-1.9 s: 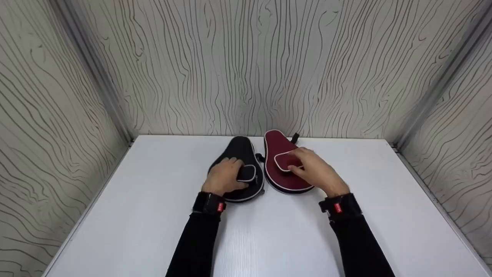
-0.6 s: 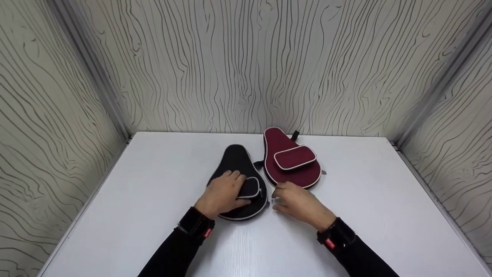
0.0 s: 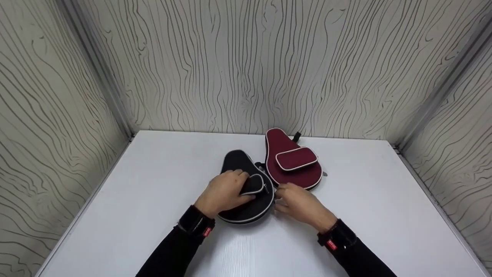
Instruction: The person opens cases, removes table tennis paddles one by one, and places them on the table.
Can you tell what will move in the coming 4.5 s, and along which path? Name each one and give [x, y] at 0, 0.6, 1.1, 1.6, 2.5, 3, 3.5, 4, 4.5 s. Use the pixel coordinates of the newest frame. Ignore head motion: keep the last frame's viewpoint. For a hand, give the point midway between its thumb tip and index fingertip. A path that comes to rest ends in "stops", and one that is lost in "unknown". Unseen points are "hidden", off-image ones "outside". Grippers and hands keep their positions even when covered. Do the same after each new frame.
left hand: [256, 195] [253, 192] [253, 195] [254, 194] [255, 192] [246, 195] [239, 199] [240, 195] [246, 190]
right hand: [280, 210] [284, 210] [277, 219] [276, 225] [289, 210] [290, 210] [290, 212] [289, 215] [287, 215]

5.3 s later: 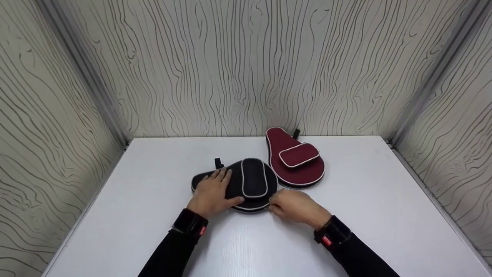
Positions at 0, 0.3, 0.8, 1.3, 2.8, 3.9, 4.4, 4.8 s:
black zippered paddle case: [240, 185] [242, 186] [250, 190] [260, 209] [257, 221] [248, 207] [241, 200] [235, 193]
left hand: [243, 191] [245, 194] [253, 209] [267, 229] [270, 234] [263, 213] [259, 205] [251, 197]
right hand: [279, 216] [284, 210] [294, 202] [301, 196] [292, 201] [285, 206] [281, 208] [281, 209]

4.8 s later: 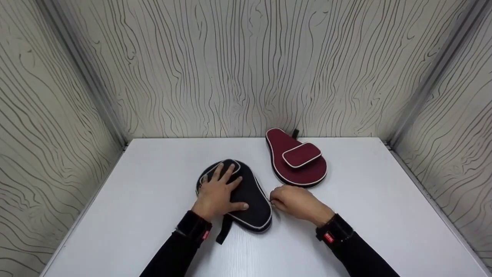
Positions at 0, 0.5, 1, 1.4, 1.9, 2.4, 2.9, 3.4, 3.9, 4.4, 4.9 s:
black zippered paddle case: [234, 194] [226, 189] [221, 185] [224, 186] [230, 187] [230, 187] [230, 187] [230, 186] [236, 191] [245, 203] [244, 207]
right hand: [280, 210] [276, 213] [274, 216] [283, 207] [290, 202] [290, 208] [290, 215] [276, 219] [286, 208] [288, 204] [289, 205]

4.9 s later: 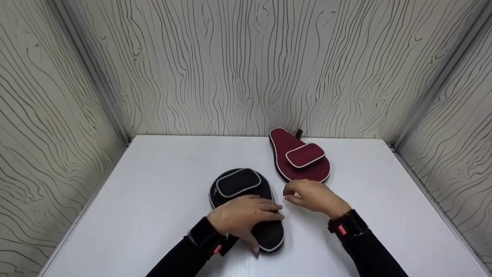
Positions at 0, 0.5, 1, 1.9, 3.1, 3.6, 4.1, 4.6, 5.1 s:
black zippered paddle case: [247, 206] [249, 201] [251, 190] [249, 189] [244, 193] [238, 192] [230, 198] stops
left hand: [276, 241] [273, 236] [271, 217] [265, 217] [244, 207] [236, 207] [228, 215] [242, 215] [261, 227]
right hand: [291, 204] [291, 204] [287, 203] [283, 209] [285, 215] [287, 215] [285, 217] [285, 221] [284, 221]

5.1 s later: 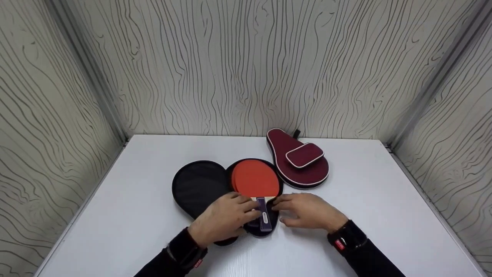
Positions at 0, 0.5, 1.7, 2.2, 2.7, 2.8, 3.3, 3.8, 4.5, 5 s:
red paddle with purple handle: [258, 189] [258, 189] [252, 180] [245, 172] [228, 156] [224, 154] [202, 145] [176, 140] [148, 146] [141, 151]
left hand: [259, 227] [271, 227] [256, 204] [243, 188] [224, 175] [218, 172] [198, 162] [174, 157] [148, 160] [143, 163]

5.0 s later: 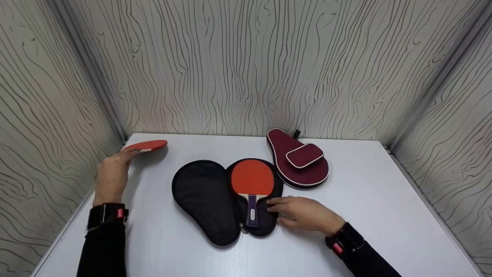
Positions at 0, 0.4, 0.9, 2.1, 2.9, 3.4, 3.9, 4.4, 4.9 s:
left hand: [143, 162] [137, 166] [145, 168] [158, 165] [201, 163] [231, 180] [250, 206] [258, 225] [258, 229]

